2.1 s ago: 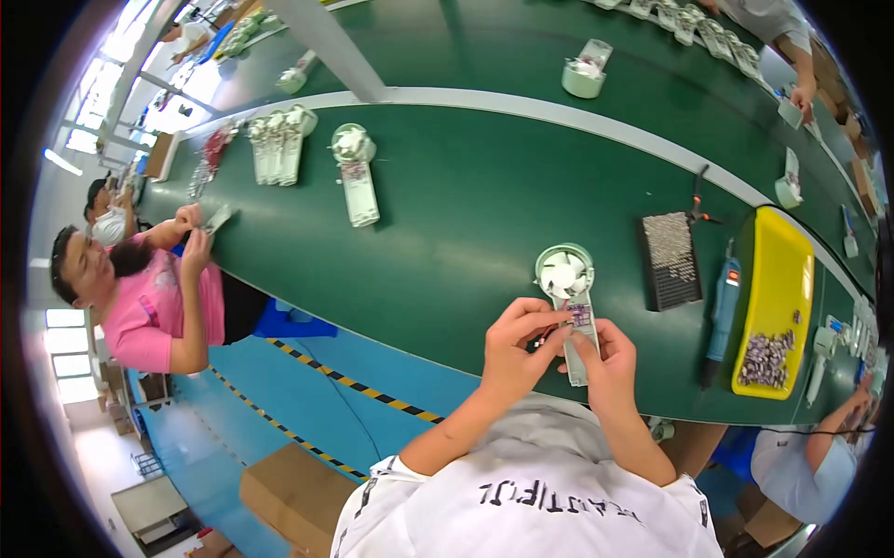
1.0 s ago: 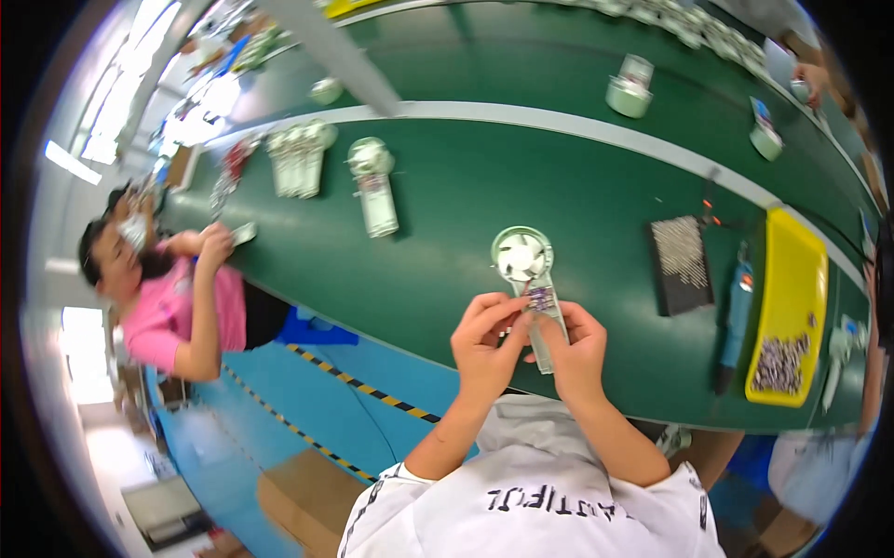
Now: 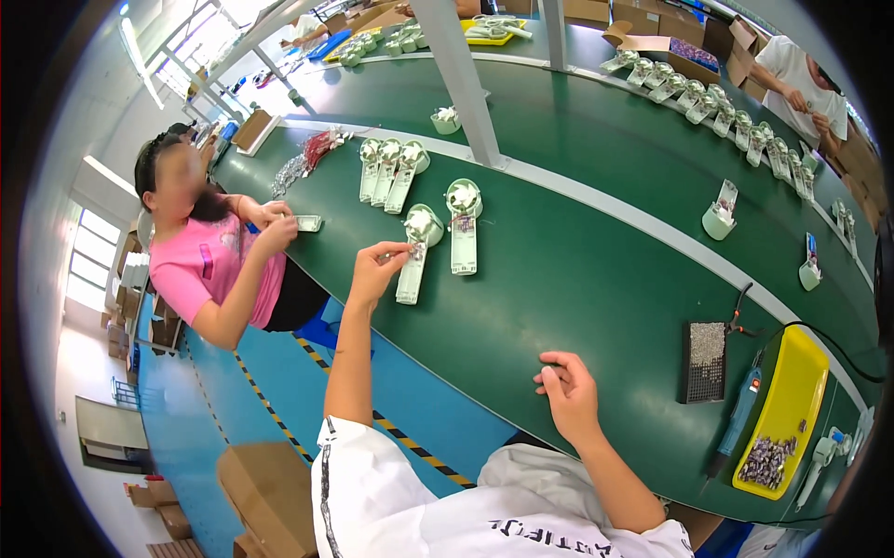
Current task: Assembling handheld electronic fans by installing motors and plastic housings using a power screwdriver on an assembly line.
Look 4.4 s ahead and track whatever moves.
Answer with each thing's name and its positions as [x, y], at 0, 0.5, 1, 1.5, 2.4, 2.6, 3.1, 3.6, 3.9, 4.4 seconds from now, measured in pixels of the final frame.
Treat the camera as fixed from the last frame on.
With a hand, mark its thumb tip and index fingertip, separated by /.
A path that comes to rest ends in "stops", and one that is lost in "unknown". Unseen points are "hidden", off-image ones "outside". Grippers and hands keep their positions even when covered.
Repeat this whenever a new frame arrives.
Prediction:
pale green handheld fan housing: [405, 174] [405, 174] [409, 171] [421, 140] [633, 320] stops
pale green handheld fan housing: [386, 172] [386, 172] [389, 161] [433, 151] [612, 286] [619, 289] stops
pale green handheld fan housing: [369, 169] [369, 169] [369, 169] [369, 169] [369, 169] [369, 169] [369, 169] [366, 167] [379, 165] [500, 210]
left hand: [406, 253]/[410, 245] [401, 174]/[371, 148] [406, 159]/[397, 163] [412, 123]/[405, 125] [633, 295]/[622, 291] [627, 309]/[620, 289] [363, 176]/[347, 166] [380, 169]/[346, 160] [388, 166]/[363, 154] [506, 218]/[488, 179]
right hand: [546, 368]/[543, 358] [546, 375]/[538, 372] [543, 378]/[536, 374] [538, 377]/[533, 373] [635, 340]/[640, 326] [621, 339]/[646, 318] [592, 418]/[616, 391] [590, 424]/[613, 397] [587, 422]/[610, 398] [606, 403]/[627, 379]

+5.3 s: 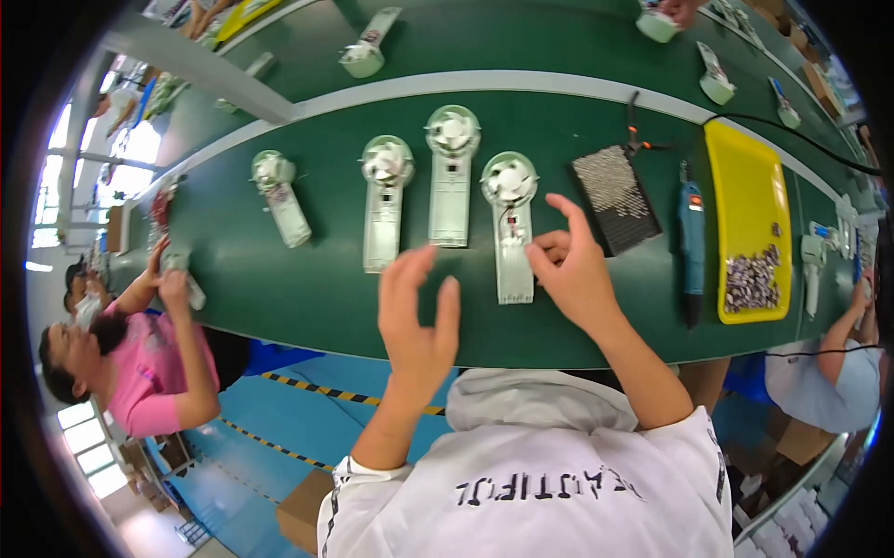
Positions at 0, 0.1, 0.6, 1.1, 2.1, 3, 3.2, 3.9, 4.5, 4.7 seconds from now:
pale green handheld fan housing: [511, 226] [516, 248] [536, 263] [532, 260] [529, 260] stops
left hand: [448, 281]/[427, 244] [494, 304]/[487, 268] [529, 295]/[537, 269] [527, 289]/[532, 272] [525, 295]/[533, 271] [519, 293]/[530, 269] [516, 294]/[526, 267] [522, 295]/[526, 265] stops
right hand: [529, 249]/[549, 199] [537, 273]/[555, 221] [557, 297]/[558, 280] [553, 289]/[557, 280] [548, 284]/[551, 276] [553, 285]/[549, 274] [567, 277]/[556, 264] [556, 279]/[557, 267] [556, 278]/[555, 267] [565, 282]/[566, 266]

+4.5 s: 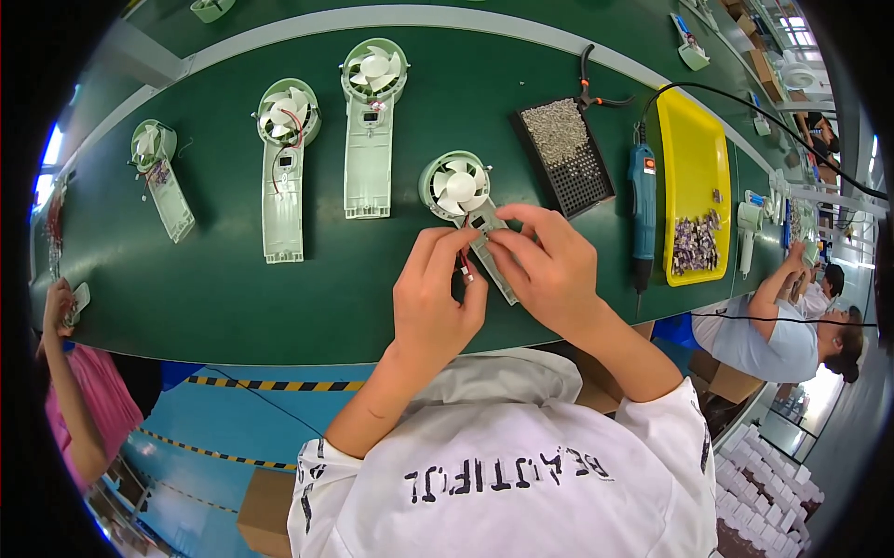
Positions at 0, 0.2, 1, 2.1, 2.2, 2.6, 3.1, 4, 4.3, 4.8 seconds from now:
pale green handheld fan housing: [475, 227] [477, 227] [474, 226] [469, 227] [468, 227] [489, 223] [457, 227] [484, 233] stops
small purple circuit board: hidden hidden hidden hidden hidden hidden [687, 233] [566, 262] [566, 241] [569, 246]
left hand: [466, 269]/[472, 234] [466, 267]/[473, 234] [465, 264]/[474, 234] [451, 269]/[464, 232] [453, 271]/[464, 232] [471, 267]/[475, 230] [444, 248]/[449, 228] [467, 250]/[471, 236] [464, 251]/[470, 235] [462, 245]/[466, 227]
right hand: [500, 246]/[501, 234] [511, 249]/[514, 233] [495, 249]/[499, 206] [482, 248]/[483, 230] [482, 245]/[483, 229] [522, 250]/[519, 223] [682, 234]/[687, 218] [591, 246]/[561, 231] [579, 236]/[562, 222] [565, 260]/[568, 219]

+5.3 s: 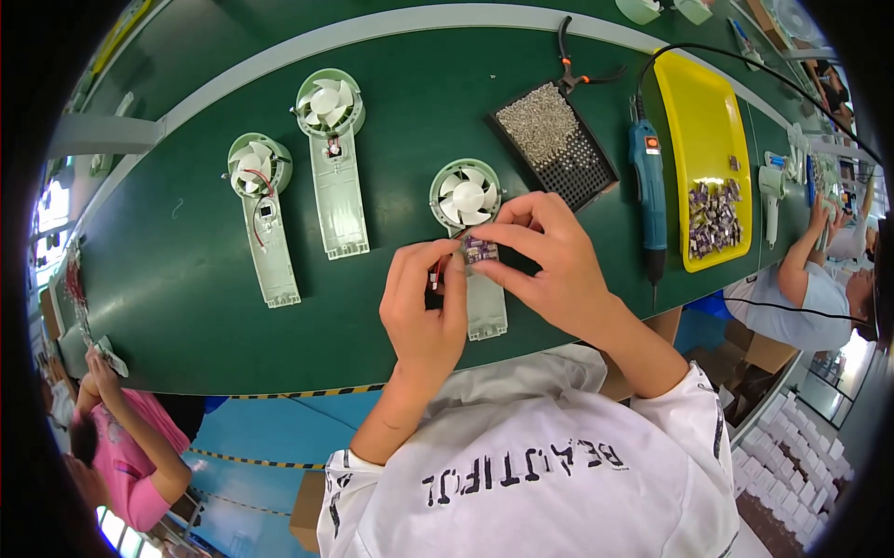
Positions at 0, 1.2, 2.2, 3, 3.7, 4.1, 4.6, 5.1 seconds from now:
pale green handheld fan housing: [476, 247] [476, 250] [468, 251] [472, 249] [496, 244] stops
small purple circuit board: [479, 251] [480, 259] [474, 253] [476, 252] [500, 247] [502, 248] [502, 243] [504, 241]
blue electric screwdriver: [650, 191] [650, 191] [750, 188] [737, 164] [684, 340] [668, 343] [582, 413] [550, 240]
left hand: [453, 258]/[453, 244] [457, 263]/[456, 249] [466, 270]/[460, 257] [469, 268]/[463, 256] [494, 261]/[487, 249] [495, 261]/[489, 251] [498, 255]/[494, 247] [495, 254]/[490, 242]
right hand: [487, 268]/[478, 232] [485, 268]/[476, 240] [761, 211]/[725, 137] [745, 206]/[716, 108] [675, 426]/[732, 287] [613, 430]/[673, 295] [562, 422]/[564, 347] [520, 269]/[520, 227]

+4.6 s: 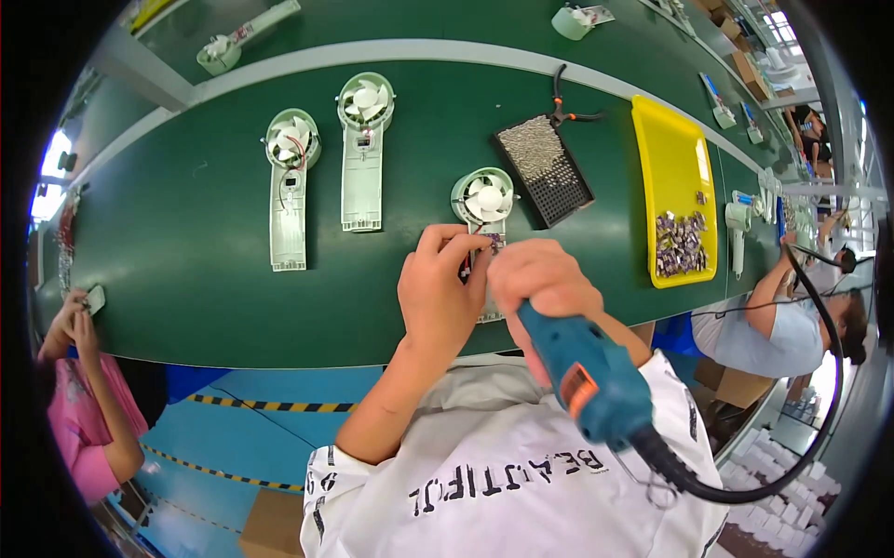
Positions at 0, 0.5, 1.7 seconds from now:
pale green handheld fan housing: [486, 243] [490, 244] [144, 249]
small purple circuit board: [493, 244] [495, 243] [145, 248]
blue electric screwdriver: [570, 356] [536, 249] [624, 214]
left hand: [488, 256]/[486, 246] [486, 254]/[483, 242] [139, 249]/[136, 239]
right hand: [548, 384]/[553, 290] [506, 270]/[507, 239] [603, 245]/[624, 222]

